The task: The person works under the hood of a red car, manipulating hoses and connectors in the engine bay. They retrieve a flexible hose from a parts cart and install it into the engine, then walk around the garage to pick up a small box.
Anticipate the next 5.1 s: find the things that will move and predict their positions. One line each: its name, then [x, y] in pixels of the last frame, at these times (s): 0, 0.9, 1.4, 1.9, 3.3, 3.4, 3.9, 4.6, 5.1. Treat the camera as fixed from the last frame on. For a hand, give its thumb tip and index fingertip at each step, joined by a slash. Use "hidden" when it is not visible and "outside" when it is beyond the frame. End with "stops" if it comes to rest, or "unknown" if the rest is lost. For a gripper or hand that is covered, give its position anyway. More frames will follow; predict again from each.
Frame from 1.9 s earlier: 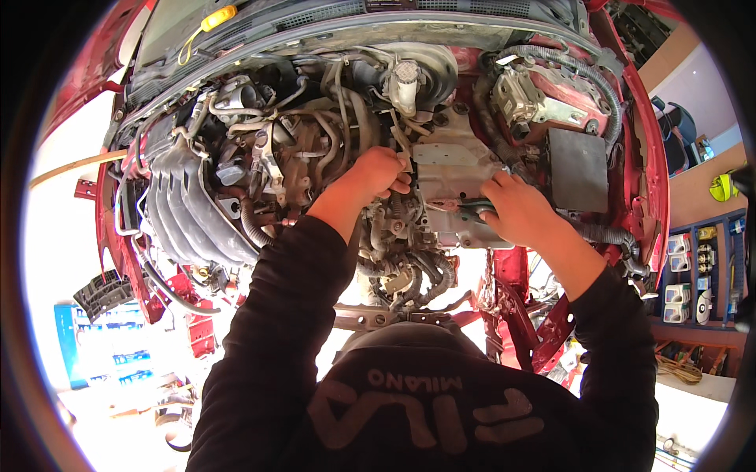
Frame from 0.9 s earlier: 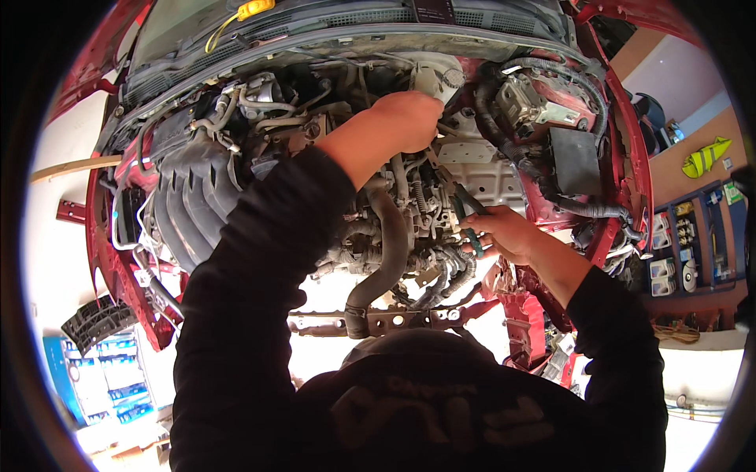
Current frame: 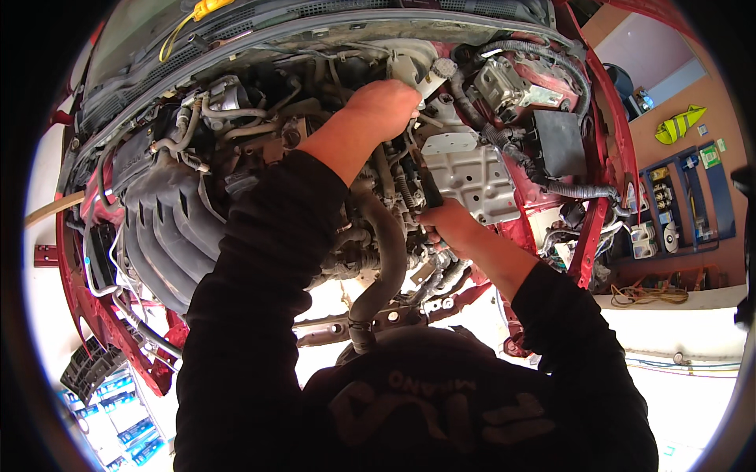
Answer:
green-handled pliers: [429, 188] [421, 188] [421, 190] [413, 198] [417, 210] [425, 215] [467, 165] [479, 180] [476, 188]
left hand: [413, 113]/[404, 111] [414, 114]/[407, 110] [415, 117]/[397, 118] [403, 125]/[389, 127] [394, 93]/[375, 106] [391, 90]/[374, 99] [385, 98]/[369, 110] [396, 79]/[378, 85] [318, 5]/[332, 25]
right hand: [418, 218]/[425, 219] [406, 218]/[412, 220] [411, 222]/[415, 219] [409, 227]/[406, 223] [419, 240]/[421, 234] [444, 247]/[442, 236] [491, 192]/[487, 179] [501, 198]/[500, 184] [504, 206]/[501, 188]

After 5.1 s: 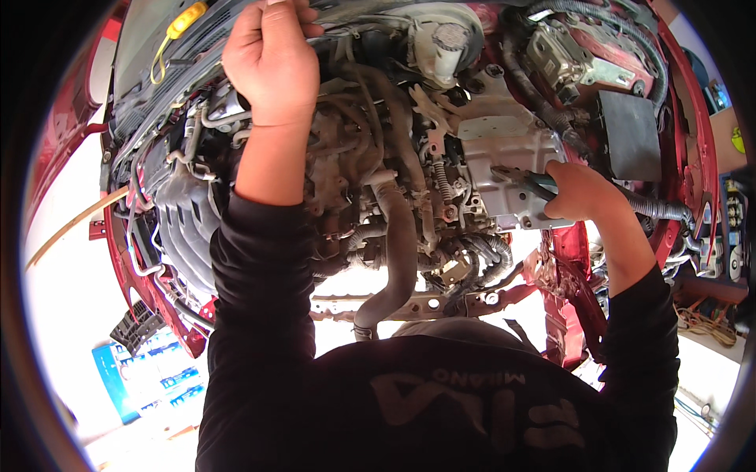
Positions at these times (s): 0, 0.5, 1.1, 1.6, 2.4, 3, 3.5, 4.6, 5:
green-handled pliers: [528, 182] [547, 212] [526, 389] [537, 447] outside hidden hidden hidden hidden
left hand: outside/[296, 13] [211, 14]/[256, 6] [458, 296]/[471, 257] [507, 443]/[522, 436] [495, 426]/[506, 416] [557, 428]/[556, 426] [670, 388]/[668, 387] [457, 337]/[461, 329] [486, 379]/[491, 369]
right hand: [558, 208]/[558, 184] [569, 256]/[581, 221] [518, 419]/[541, 391] [523, 466]/[542, 453] outside outside outside outside outside

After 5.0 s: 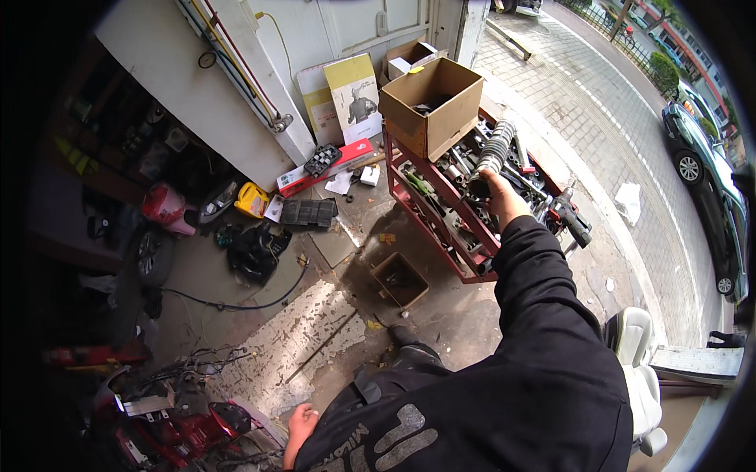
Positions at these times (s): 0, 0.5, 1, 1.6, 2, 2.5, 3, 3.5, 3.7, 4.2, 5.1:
gray ribbed air intake hose: [494, 153] [522, 131] [267, 181] outside outside outside outside outside outside outside outside
left hand: [316, 413]/[310, 407] [321, 404]/[315, 398] [306, 381]/[301, 360] outside outside outside unknown
right hand: [480, 168]/[478, 177] [527, 151]/[510, 150] [358, 254]/[300, 238] outside/[237, 465] outside outside outside outside outside outside outside

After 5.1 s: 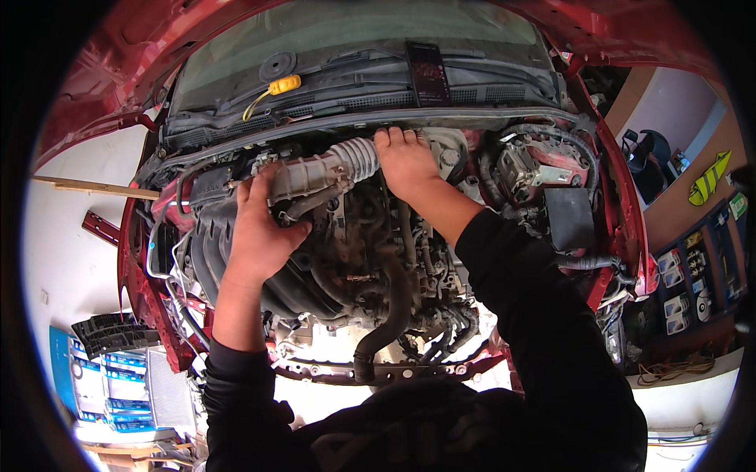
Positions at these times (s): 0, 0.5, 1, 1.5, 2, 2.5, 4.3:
gray ribbed air intake hose: [331, 169] [373, 160] [386, 156] [388, 158] [386, 159] [391, 158] [364, 158]
left hand: [295, 222]/[276, 168] [313, 173]/[307, 160] [332, 163]/[317, 150] [331, 172]/[319, 161] [333, 179]/[322, 171] [336, 177]/[323, 168] [271, 224]/[261, 217]
right hand: [388, 155]/[385, 132] [443, 195]/[441, 180] [462, 158]/[460, 157] [516, 148]/[489, 151] [458, 172]/[430, 144] [480, 156]/[473, 150] [363, 168]/[351, 143]

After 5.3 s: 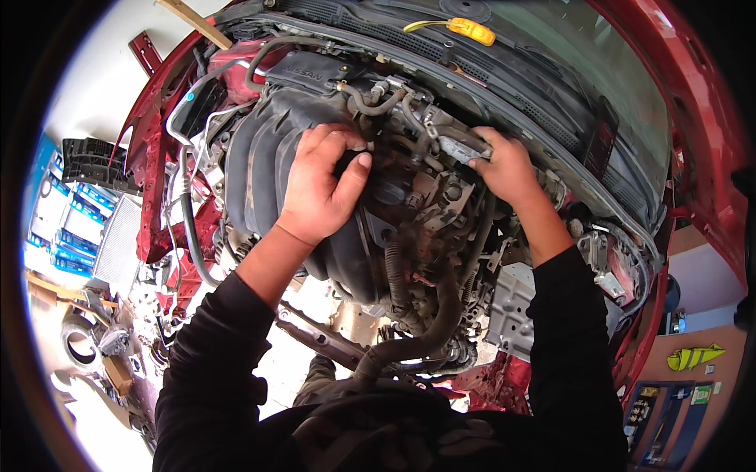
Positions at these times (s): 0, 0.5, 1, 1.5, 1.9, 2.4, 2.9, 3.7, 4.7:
gray ribbed air intake hose: [484, 155] [481, 149] [481, 150] [479, 154] [487, 153] [489, 158] [485, 150] [485, 150] [500, 157]
right hand: [471, 162]/[473, 131] [467, 158]/[469, 124] [472, 154]/[485, 118] [440, 126]/[445, 120] [480, 164]/[488, 123] [486, 182]/[489, 133] [487, 177]/[490, 131] [417, 144]/[433, 125] [409, 151]/[421, 141]

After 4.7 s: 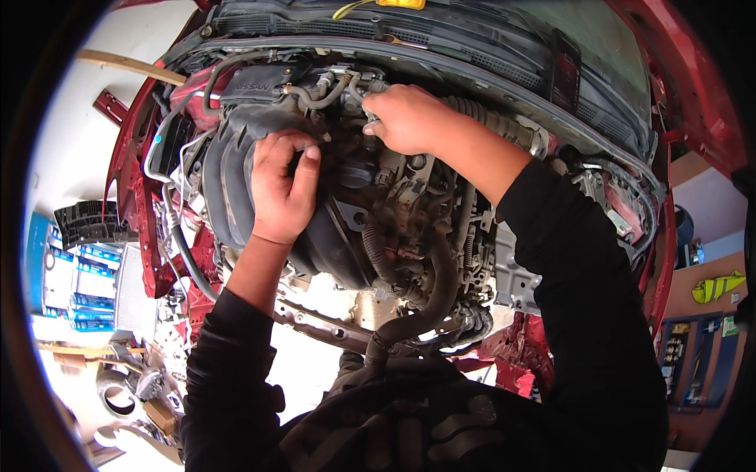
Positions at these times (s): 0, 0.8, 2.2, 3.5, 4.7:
left hand: [313, 150]/[312, 148] [310, 152]/[309, 148] [312, 152]/[310, 150] [317, 153]/[316, 147] [393, 140]/[391, 129]
right hand: [371, 132]/[380, 119] [375, 134]/[387, 126] [367, 142]/[386, 139] [374, 141]/[381, 129] [450, 130]/[443, 101]

